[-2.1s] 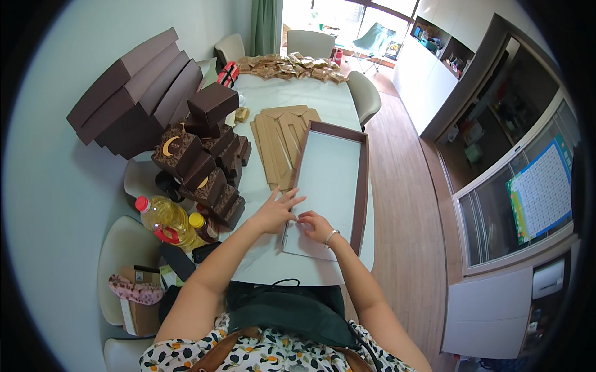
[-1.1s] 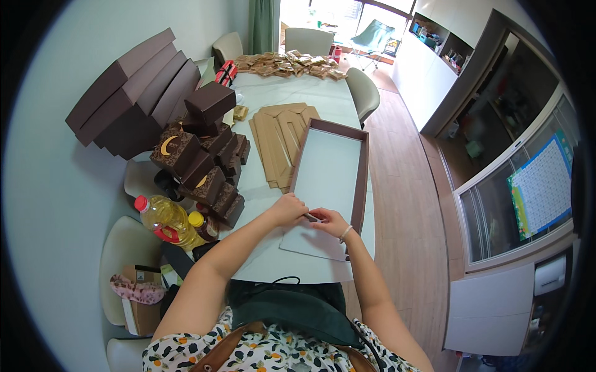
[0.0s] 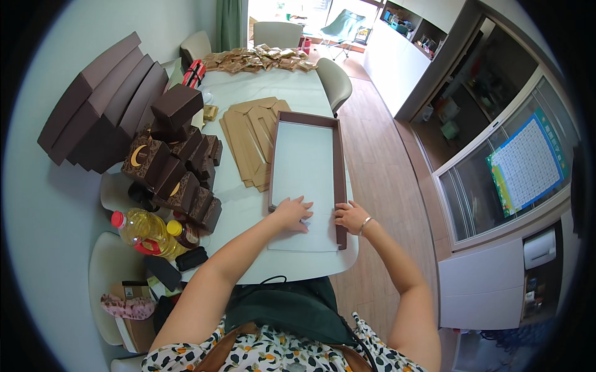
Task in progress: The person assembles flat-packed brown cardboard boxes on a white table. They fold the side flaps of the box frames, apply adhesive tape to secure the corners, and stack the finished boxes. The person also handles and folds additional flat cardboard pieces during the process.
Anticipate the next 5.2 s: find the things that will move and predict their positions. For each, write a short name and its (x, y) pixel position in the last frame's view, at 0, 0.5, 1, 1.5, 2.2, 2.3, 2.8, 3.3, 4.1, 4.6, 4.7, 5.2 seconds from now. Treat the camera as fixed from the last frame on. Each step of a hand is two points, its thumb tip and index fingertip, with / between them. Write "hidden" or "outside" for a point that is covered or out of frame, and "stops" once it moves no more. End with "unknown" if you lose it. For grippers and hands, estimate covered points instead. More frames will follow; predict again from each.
left hand: (301, 231)/(309, 215) (303, 240)/(311, 214) (297, 220)/(299, 212) (297, 211)/(294, 207) (297, 210)/(296, 205) (300, 209)/(301, 204) (305, 209)/(304, 205) (304, 210)/(304, 206) (297, 211)/(300, 199) (281, 216)/(289, 191) (281, 213)/(284, 191) (290, 208)/(281, 201)
right hand: (346, 225)/(339, 224) (347, 230)/(340, 229) (329, 213)/(329, 210) (326, 205)/(327, 204) (322, 207)/(324, 204) (322, 206)/(324, 203) (339, 228)/(336, 222) (326, 217)/(325, 211) (318, 208)/(318, 206) (316, 213)/(316, 198) (314, 215)/(317, 198) (334, 190)/(340, 172)

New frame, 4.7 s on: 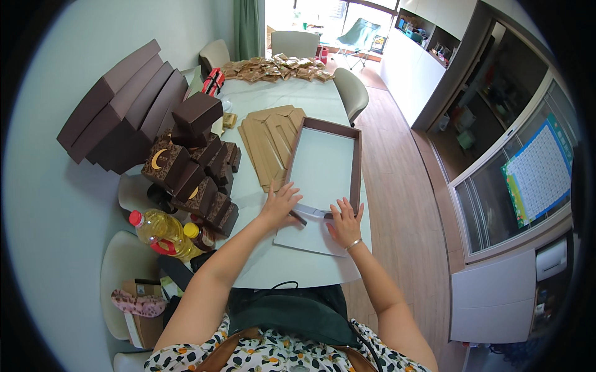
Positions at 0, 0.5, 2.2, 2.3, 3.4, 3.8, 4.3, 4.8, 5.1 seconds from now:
brown cardboard box tray with white interior: (324, 170) (320, 167) (315, 173) (315, 173) (311, 167) stops
left hand: (297, 221)/(300, 199) (305, 216)/(296, 209) (323, 222)/(319, 219) (323, 222)/(319, 219) (314, 180)/(317, 200) (306, 191)/(305, 189) (311, 220)/(317, 200) (309, 219)/(311, 201) (310, 219)/(307, 208)
right hand: (329, 224)/(332, 207) (349, 199)/(355, 181) (317, 260)/(318, 248) (318, 260)/(318, 248) (338, 214)/(339, 211) (335, 211)/(333, 206) (330, 204)/(334, 196) (322, 213)/(323, 202) (323, 213)/(323, 207)

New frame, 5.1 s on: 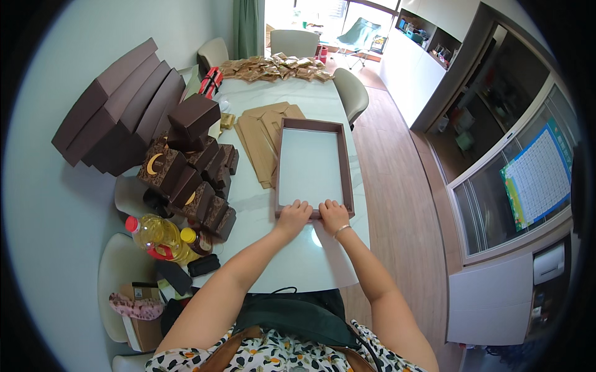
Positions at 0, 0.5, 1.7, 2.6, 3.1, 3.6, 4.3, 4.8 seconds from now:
brown cardboard box tray with white interior: (313, 167) (323, 157) (338, 157) (337, 158) (338, 162) (325, 178) (320, 176) (322, 162)
left hand: (310, 222)/(307, 211) (285, 201)/(277, 195) (283, 195)/(281, 192) (278, 196)/(278, 191) (281, 198)/(278, 189) (286, 207)/(281, 194) (336, 234)/(339, 230) (333, 232)/(341, 226)
right hand: (323, 216)/(323, 210) (322, 218)/(319, 213) (295, 219)/(284, 202) (288, 220)/(281, 204) (285, 217)/(283, 206) (321, 228)/(319, 225) (351, 214)/(353, 213) (349, 208)/(353, 207)

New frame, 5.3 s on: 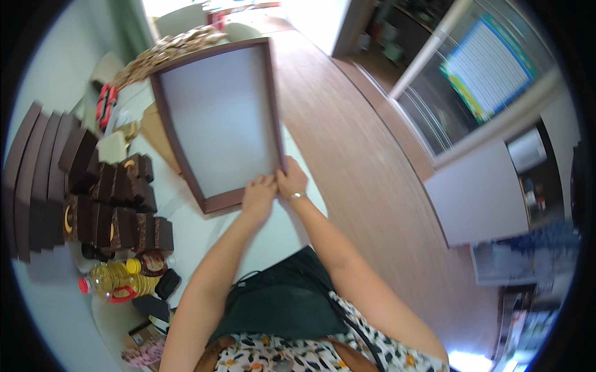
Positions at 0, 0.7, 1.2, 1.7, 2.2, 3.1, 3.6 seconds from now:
brown cardboard box tray with white interior: (223, 126) (235, 121) (229, 144) (231, 143) (237, 153) (252, 161) (262, 190)
stack of flat tan cardboard pieces: (159, 138) (159, 138) (159, 138) (159, 138) (159, 138) (181, 119) (177, 84)
left hand: (274, 194)/(280, 184) (277, 190)/(280, 182) (248, 202)/(245, 199) (243, 203)/(243, 200) (251, 214)/(243, 210) (189, 150)/(182, 157) (166, 98)/(164, 101)
right hand: (278, 168)/(283, 162) (283, 162)/(289, 158) (269, 168)/(276, 158) (271, 194)/(268, 188) (270, 208)/(268, 206) (276, 229)/(279, 223) (293, 256)/(292, 250)

